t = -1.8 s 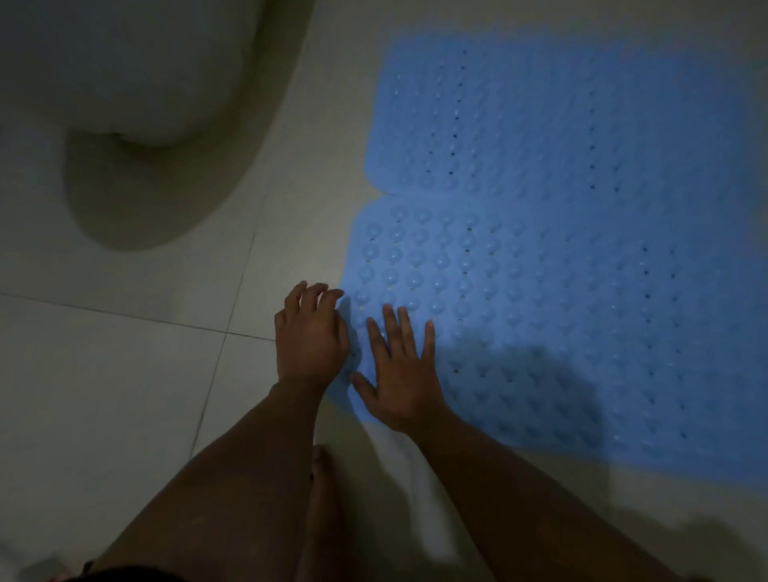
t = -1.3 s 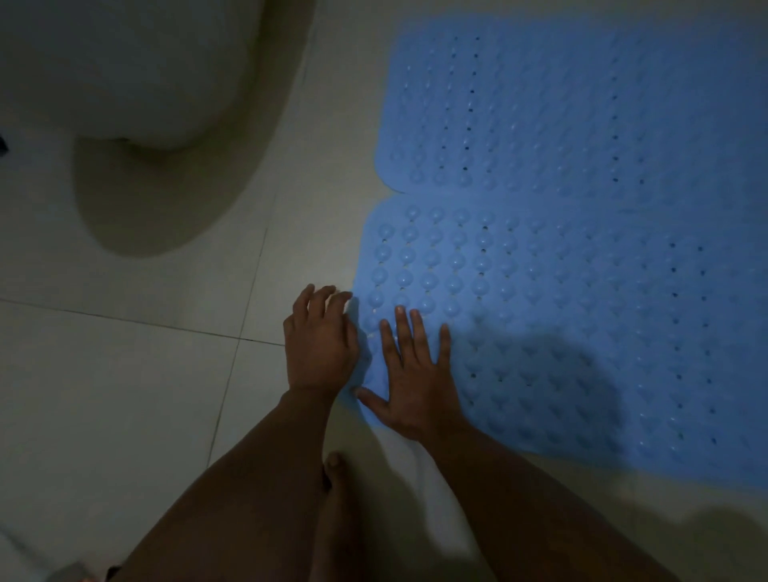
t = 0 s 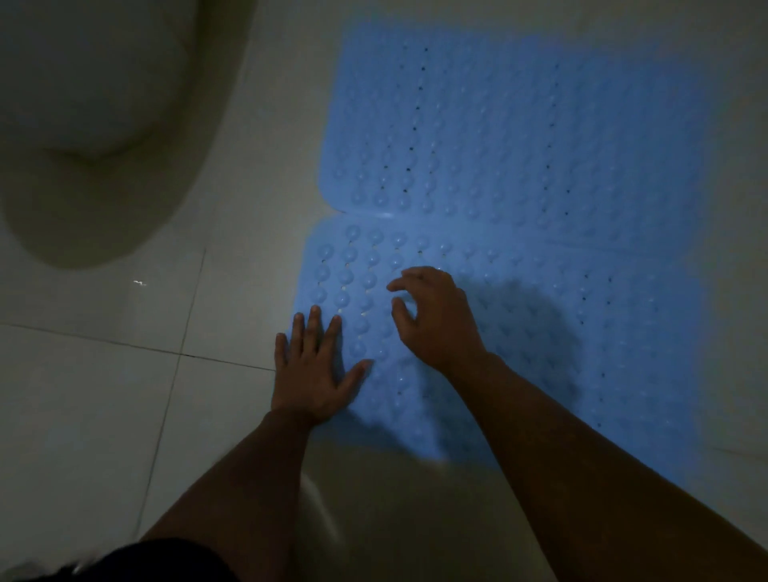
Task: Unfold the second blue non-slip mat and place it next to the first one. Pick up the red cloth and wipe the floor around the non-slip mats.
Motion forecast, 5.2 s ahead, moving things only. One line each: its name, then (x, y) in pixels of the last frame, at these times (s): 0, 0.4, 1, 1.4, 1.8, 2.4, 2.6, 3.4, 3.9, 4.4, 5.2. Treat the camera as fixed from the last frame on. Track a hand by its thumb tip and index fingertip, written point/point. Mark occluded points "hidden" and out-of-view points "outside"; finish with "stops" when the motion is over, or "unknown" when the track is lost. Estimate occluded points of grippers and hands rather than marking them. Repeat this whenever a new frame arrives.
left hand: (363, 361)/(332, 318) (395, 359)/(356, 323) unknown
right hand: (399, 301)/(393, 291) (466, 376)/(461, 354) unknown

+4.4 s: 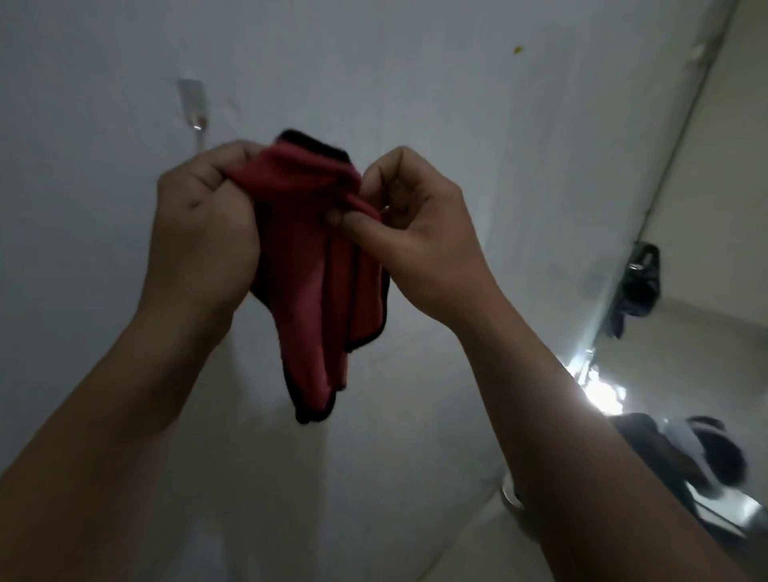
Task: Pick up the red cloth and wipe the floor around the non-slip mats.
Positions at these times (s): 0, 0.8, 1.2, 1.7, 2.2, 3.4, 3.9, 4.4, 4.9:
red cloth with black trim: (314, 258) outside outside hidden hidden hidden hidden hidden hidden
left hand: (254, 177)/(311, 167) outside outside unknown
right hand: (342, 218)/(368, 210) outside outside unknown

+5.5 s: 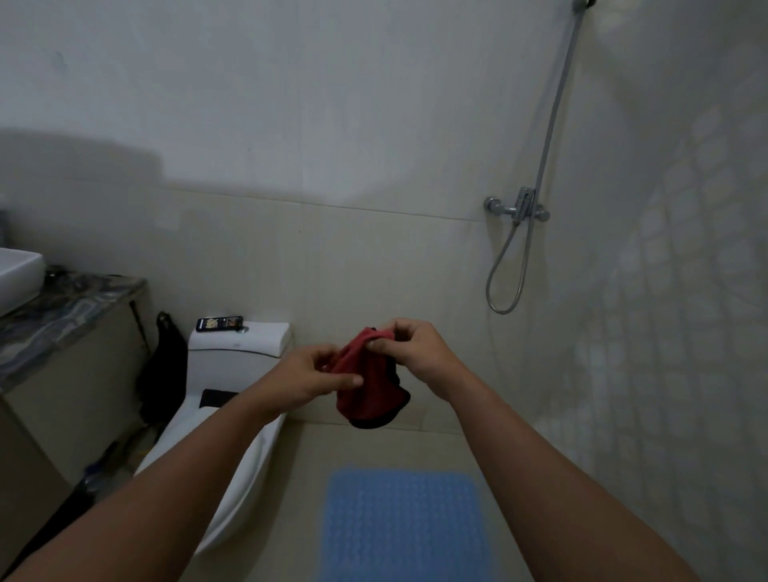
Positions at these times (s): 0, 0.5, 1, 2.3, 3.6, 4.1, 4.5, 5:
red cloth with black trim: (372, 382) (382, 440) outside outside (309, 525) (312, 497) (312, 482) (354, 466)
left hand: (359, 376)/(359, 360) (359, 410)/(362, 408) outside outside (335, 571)/(326, 556) (343, 526)/(334, 510) stops
right hand: (368, 346)/(379, 345) (385, 421)/(374, 430) outside outside (304, 538)/(312, 531) (311, 502)/(311, 500) (314, 492)/(314, 478) (358, 468)/(363, 465)

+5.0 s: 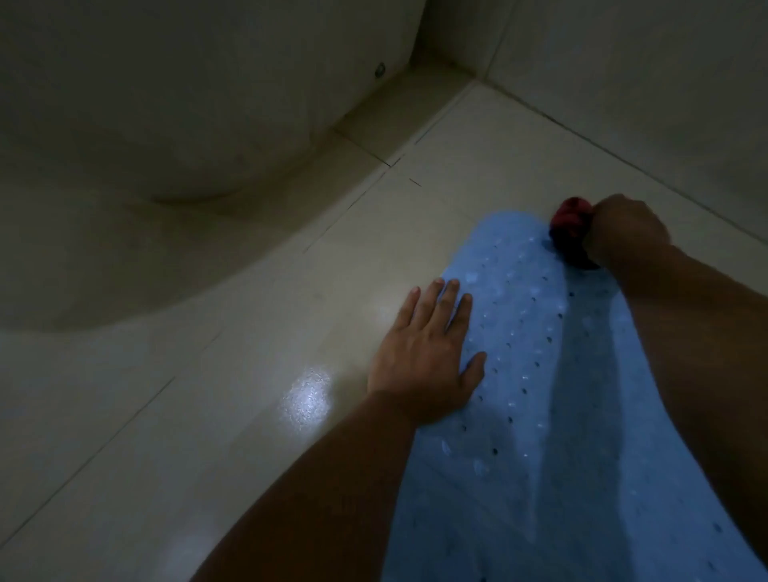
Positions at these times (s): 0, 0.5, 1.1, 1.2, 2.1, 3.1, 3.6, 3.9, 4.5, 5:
red cloth with black trim: (572, 229) (591, 241) (649, 281) (649, 278) (678, 278) outside outside outside outside outside
left hand: (483, 350)/(465, 292) (481, 353)/(463, 295) (484, 367)/(468, 300) (504, 345)/(483, 281) (642, 412)/(623, 345) (662, 426)/(630, 345) (689, 472)/(635, 351) (675, 464)/(653, 381) outside outside
right hand: (585, 239)/(605, 241) (588, 266)/(600, 261) (654, 316)/(643, 285) (653, 315)/(641, 283) (674, 308)/(658, 277) outside outside outside outside outside

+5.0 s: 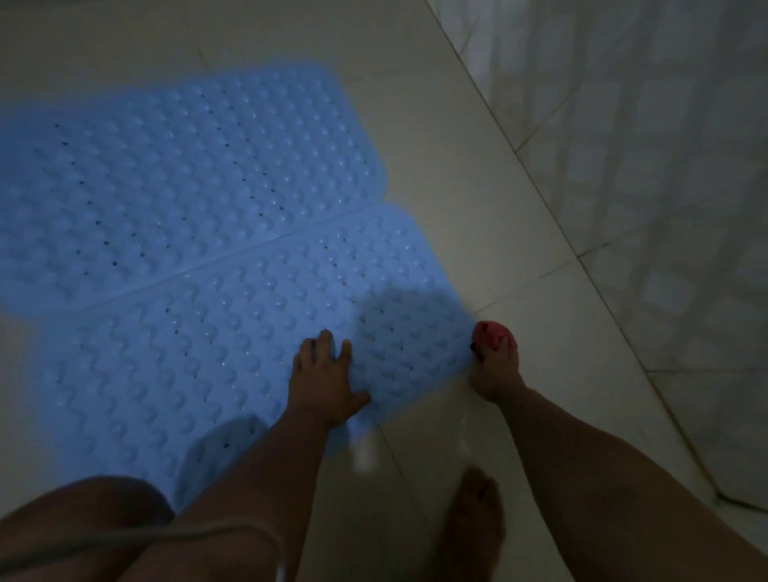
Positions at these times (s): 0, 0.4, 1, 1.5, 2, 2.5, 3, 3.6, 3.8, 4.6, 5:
red cloth with black trim: (493, 341) (477, 385) (334, 476) (231, 546) outside outside outside outside outside hidden hidden
left hand: (369, 393)/(345, 340) (361, 383)/(336, 341) (299, 449)/(244, 432) outside outside outside/(74, 581) (151, 500)/(94, 497) (163, 492)/(102, 497) (102, 516)/(59, 505) unknown
right hand: (471, 372)/(481, 339) (451, 423)/(465, 385) (369, 567)/(343, 503) outside/(260, 566) outside (27, 552)/outside (2, 416)/outside (16, 405)/outside outside unknown

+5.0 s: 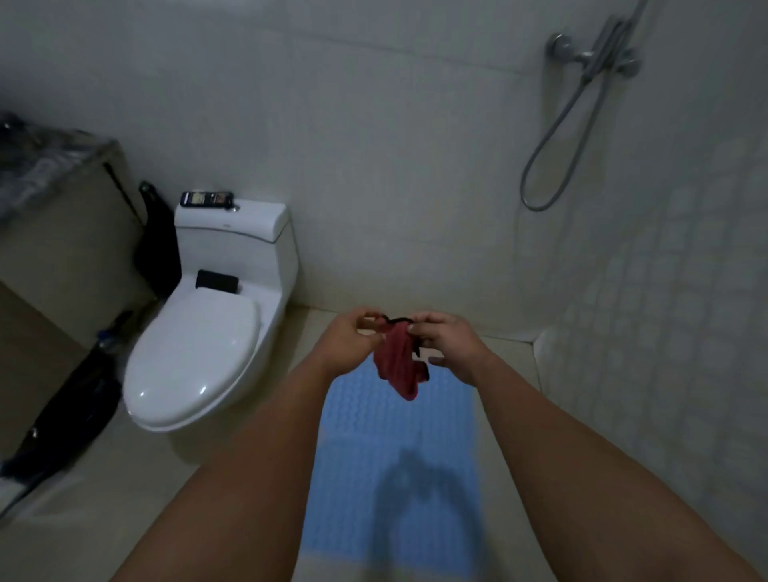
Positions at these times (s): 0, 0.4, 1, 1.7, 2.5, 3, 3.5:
red cloth with black trim: (400, 356) (471, 313) (338, 187) hidden hidden hidden hidden
left hand: (380, 344)/(387, 327) (442, 252)/(432, 248) (247, 114)/(200, 112) unknown
right hand: (408, 332)/(409, 328) (476, 263)/(473, 251) (354, 82)/(356, 83) unknown

